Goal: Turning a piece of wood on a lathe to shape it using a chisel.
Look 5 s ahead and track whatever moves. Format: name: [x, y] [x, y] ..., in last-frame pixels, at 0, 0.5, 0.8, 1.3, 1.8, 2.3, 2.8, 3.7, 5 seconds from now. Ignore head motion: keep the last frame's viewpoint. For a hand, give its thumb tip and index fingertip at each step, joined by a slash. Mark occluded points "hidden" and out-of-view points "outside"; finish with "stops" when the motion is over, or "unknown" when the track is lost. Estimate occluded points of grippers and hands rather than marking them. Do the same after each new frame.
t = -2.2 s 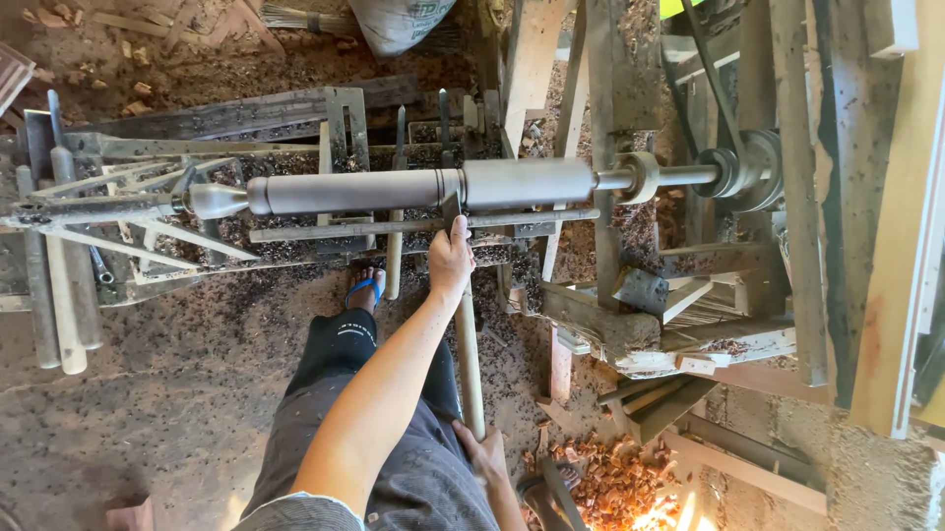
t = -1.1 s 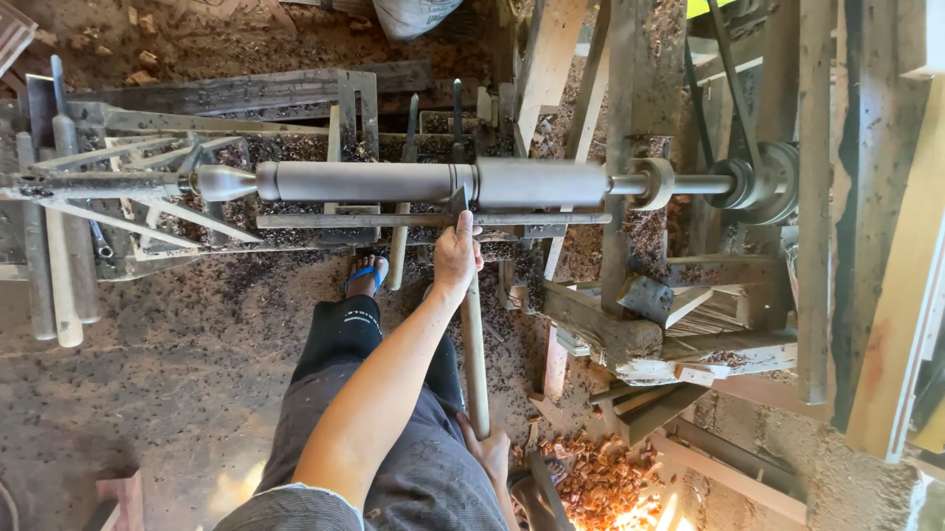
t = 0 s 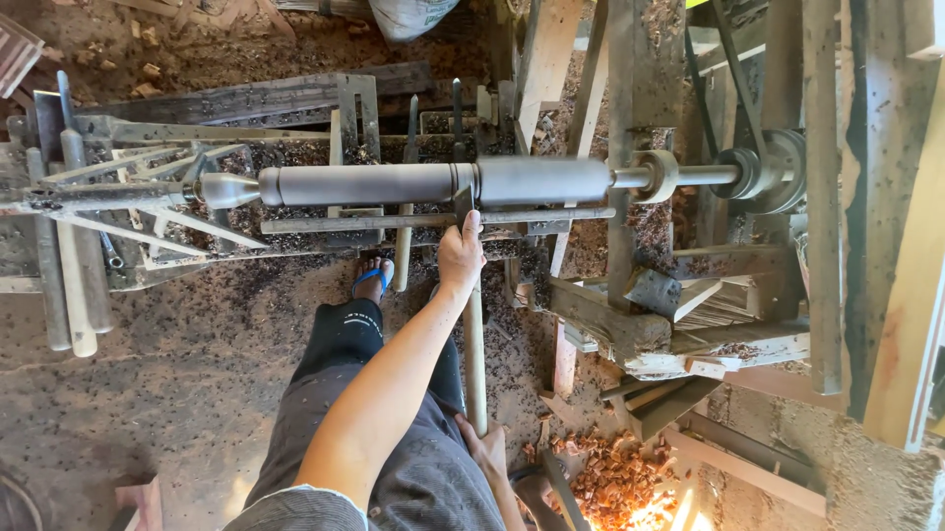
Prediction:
left hand: [474, 213]/[482, 235] [466, 213]/[484, 233] [462, 213]/[482, 232] [462, 214]/[484, 232] [460, 210]/[484, 229] [463, 209]/[486, 228] [460, 208]/[486, 226] [452, 212]/[476, 223] [460, 207]/[478, 223]

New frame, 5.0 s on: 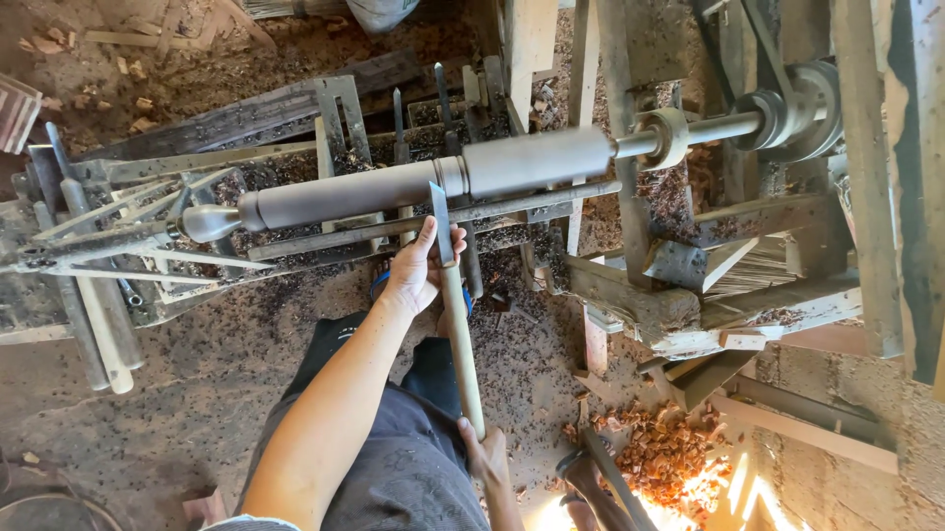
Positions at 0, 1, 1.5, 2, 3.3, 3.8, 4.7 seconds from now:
chisel with light wooden handle: [456, 313] [454, 311] [454, 310] [456, 314] [472, 349] stops
left hand: [429, 219]/[454, 230] [426, 217]/[452, 230] [430, 217]/[449, 230] [434, 220]/[450, 229] [450, 232]/[456, 227] stops
right hand: [460, 421]/[467, 434] [460, 418]/[467, 431] [462, 424]/[467, 449] [470, 427]/[469, 450] [490, 480]/[524, 439] [493, 482]/[526, 441] [497, 483]/[530, 439]

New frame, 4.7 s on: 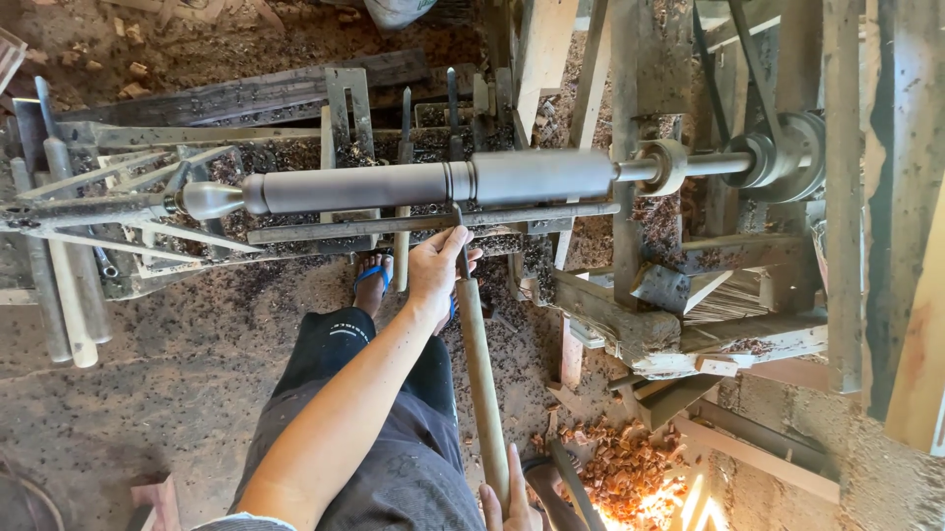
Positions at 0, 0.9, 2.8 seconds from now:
chisel with light wooden handle: [477, 355] [463, 302] [460, 248]
left hand: [460, 232]/[467, 231] [415, 330]/[412, 338] [187, 268]/[191, 264]
right hand: [485, 487]/[520, 446] [467, 393]/[481, 381] [409, 391]/[421, 366]

